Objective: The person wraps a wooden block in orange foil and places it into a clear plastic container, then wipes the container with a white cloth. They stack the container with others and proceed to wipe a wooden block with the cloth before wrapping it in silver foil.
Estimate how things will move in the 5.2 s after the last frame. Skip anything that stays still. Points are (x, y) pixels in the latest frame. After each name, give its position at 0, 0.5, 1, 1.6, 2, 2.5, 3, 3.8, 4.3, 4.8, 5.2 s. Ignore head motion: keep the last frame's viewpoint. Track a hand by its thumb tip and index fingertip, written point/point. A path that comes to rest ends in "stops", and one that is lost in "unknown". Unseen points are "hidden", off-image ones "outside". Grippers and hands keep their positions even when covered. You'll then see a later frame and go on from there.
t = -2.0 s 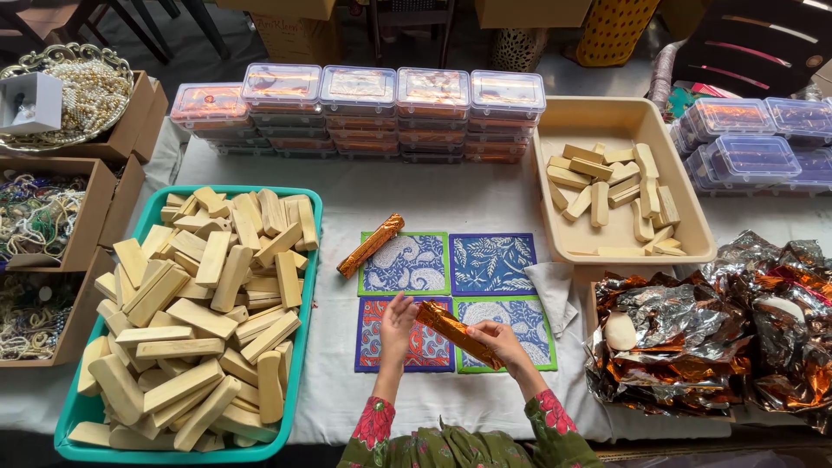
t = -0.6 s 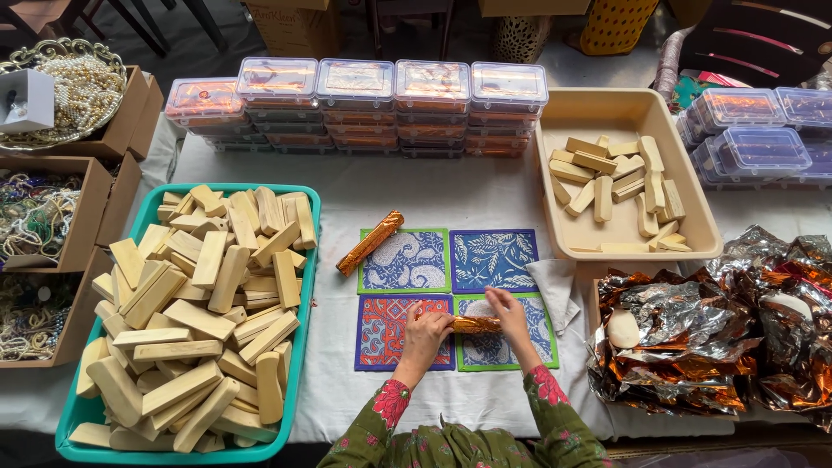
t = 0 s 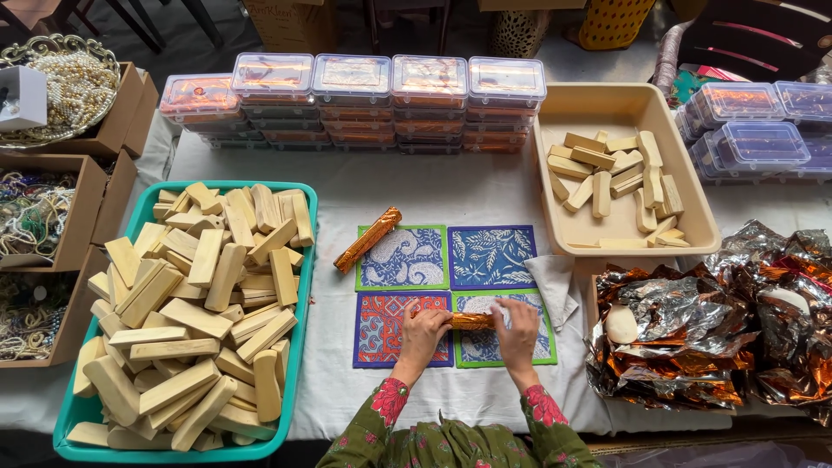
orange foil-wrapped block: (460, 321) (456, 319) (457, 312) (461, 310) (463, 307) (453, 312) (446, 314) (391, 267) (375, 242) stops
left hand: (450, 325)/(450, 315) (450, 322)/(450, 313) (439, 321)/(447, 299) (443, 321)/(449, 299) (442, 322)/(449, 300) (443, 325)/(447, 302) (435, 331)/(432, 301) (385, 286)/(373, 261) (369, 270)/(355, 248) (370, 266)/(351, 249) (366, 269)/(345, 259)
right hand: (492, 309)/(498, 299) (463, 335)/(462, 310) (463, 325)/(460, 300) (475, 319)/(483, 296) (493, 299)/(503, 286) (462, 323)/(457, 297) (466, 325)/(462, 297) (414, 261)/(404, 244) (391, 242)/(384, 227) (391, 239)/(381, 225) (398, 248)/(391, 214)

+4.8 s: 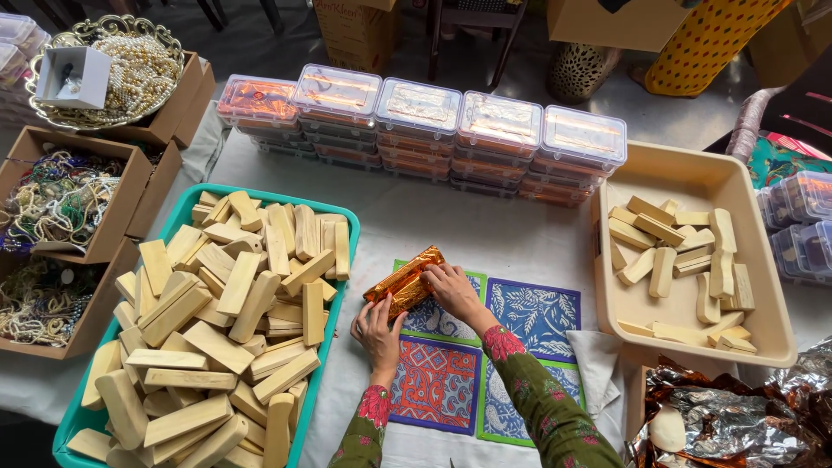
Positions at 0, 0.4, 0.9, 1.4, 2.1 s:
orange foil-wrapped block: (412, 291) (415, 289) (422, 287) (416, 271) (416, 273)
left hand: (406, 315)/(389, 294) (401, 319)/(381, 304) (411, 314)/(406, 303) (409, 299)/(399, 281) (400, 273)/(389, 258)
right hand: (432, 289)/(423, 273) (438, 300)/(437, 264) (442, 318)/(448, 290) (424, 296)/(411, 275) (427, 292)/(410, 273)

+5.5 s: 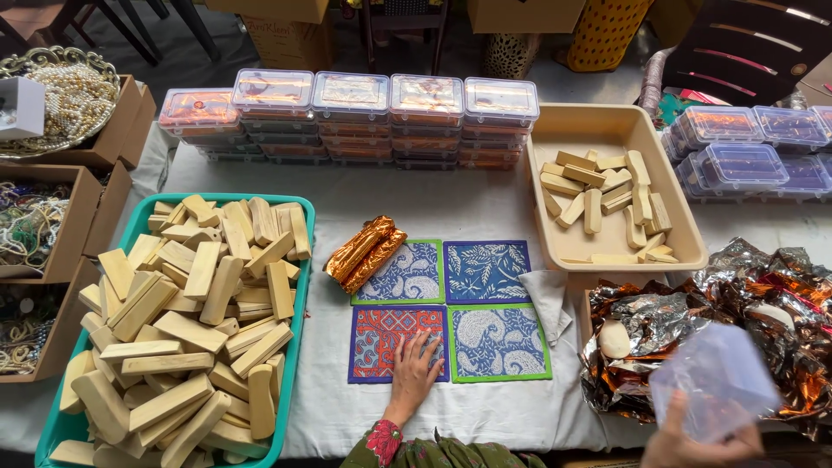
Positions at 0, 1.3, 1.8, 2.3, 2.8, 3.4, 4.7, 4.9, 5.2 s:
clear plastic container with hinged lid: (715, 382) (454, 311) (456, 310) (456, 306) (456, 310) (456, 309) (446, 299) (464, 304) (455, 312)
white cloth: (546, 299) (455, 326) (441, 314) (445, 298) (456, 316) (439, 316) (512, 361) (505, 347) (466, 327)
left hand: (443, 361)/(437, 337) (444, 339)/(420, 308) (430, 336)/(414, 308) (437, 336)/(414, 303) (439, 338)/(414, 305) (431, 333)/(410, 311) (478, 325)/(442, 284) (461, 330)/(457, 293) (434, 300)/(440, 278)
right hand: (653, 389)/(704, 396) (460, 316)/(458, 290) (436, 317)/(439, 287) (427, 300)/(445, 266) (457, 335)/(454, 306) (426, 327)/(428, 297) (535, 348)/(518, 342) (521, 337)/(518, 327) (467, 337)/(464, 317)

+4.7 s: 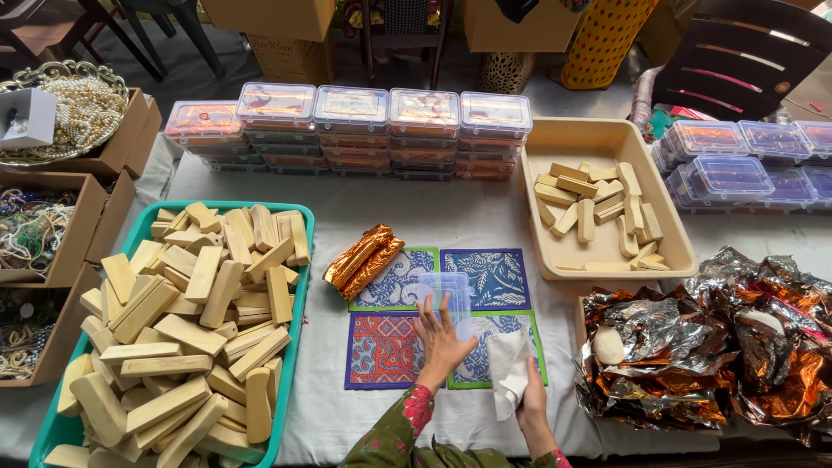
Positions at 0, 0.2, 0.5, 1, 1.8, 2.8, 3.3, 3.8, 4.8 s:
clear plastic container with hinged lid: (443, 307) (461, 311) (452, 319) (459, 319) (452, 317) (448, 321) (452, 320) stops
white cloth: (508, 371) (501, 356) (463, 335) (455, 344) (469, 307) (448, 314) (437, 319) (455, 308) (448, 315)
left hand: (475, 333)/(439, 291) (457, 337)/(454, 300) (431, 307)/(437, 286) (425, 307)/(412, 294) (432, 345)/(414, 309) stops
right hand: (531, 357)/(514, 351) (517, 345)/(514, 335) (464, 344)/(461, 324) (453, 347)/(457, 337) (464, 328)/(455, 316) (440, 338)/(428, 332) (438, 334)/(429, 335) (440, 324)/(442, 311) (453, 333)/(440, 333)

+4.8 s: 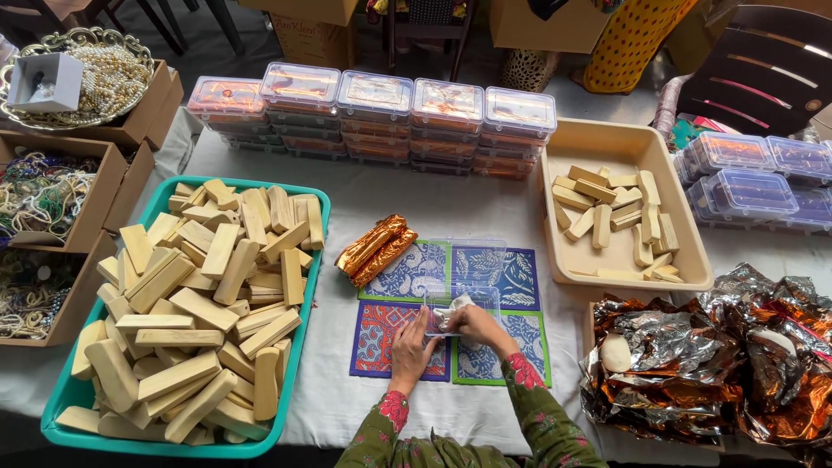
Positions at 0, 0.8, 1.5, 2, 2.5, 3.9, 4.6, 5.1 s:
orange foil-wrapped block: (383, 257) (383, 257) (383, 257) (383, 257) (386, 248) (404, 240) (490, 329) (486, 331)
orange foil-wrapped block: (372, 244) (372, 244) (372, 244) (372, 244) (372, 244) (375, 261) (387, 263) (387, 263)
white cloth: (456, 311) (445, 305) (538, 298) (540, 317) stops
left hand: (438, 338)/(423, 306) (439, 339)/(425, 307) (439, 339)/(425, 307) (429, 319)/(419, 299) (382, 250)/(374, 232) (405, 261)/(379, 250) (465, 315)/(465, 310) (473, 339)/(471, 315)
right hand: (460, 330)/(447, 328) (450, 314)/(439, 304) (532, 309)/(530, 296) (456, 334)/(456, 317) (456, 333)/(457, 316) (460, 321)/(463, 307) (532, 319)/(477, 292) (521, 309)/(473, 290)

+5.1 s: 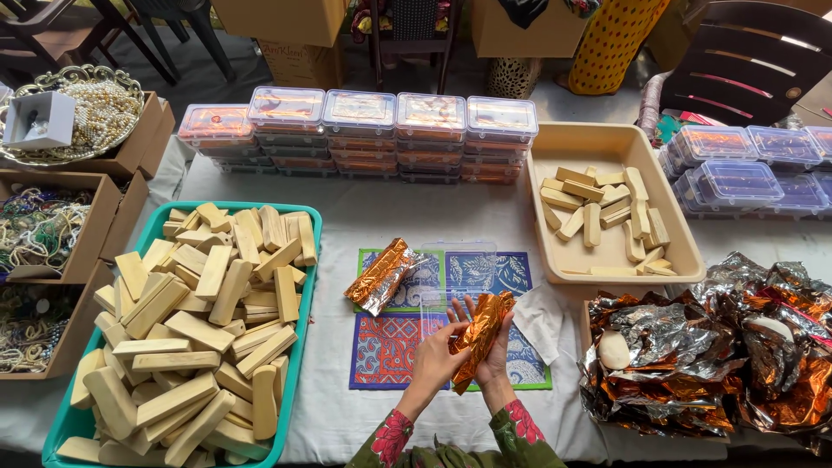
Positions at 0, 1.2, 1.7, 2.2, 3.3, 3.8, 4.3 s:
orange foil-wrapped block: (481, 339) (488, 339) (478, 340) (473, 344) (460, 351) (462, 328) (459, 332)
left hand: (469, 349)/(466, 324) (464, 375)/(460, 367) (473, 347)/(466, 345) (462, 346)/(449, 331) (444, 360)/(451, 343) (452, 327)/(454, 319) (448, 326)/(448, 321)
right hand: (515, 316)/(466, 299) (507, 317)/(483, 318) (500, 324)/(473, 321) (481, 327)/(469, 327) (470, 358)/(464, 337) (475, 324)/(472, 316) (470, 324)/(469, 324)

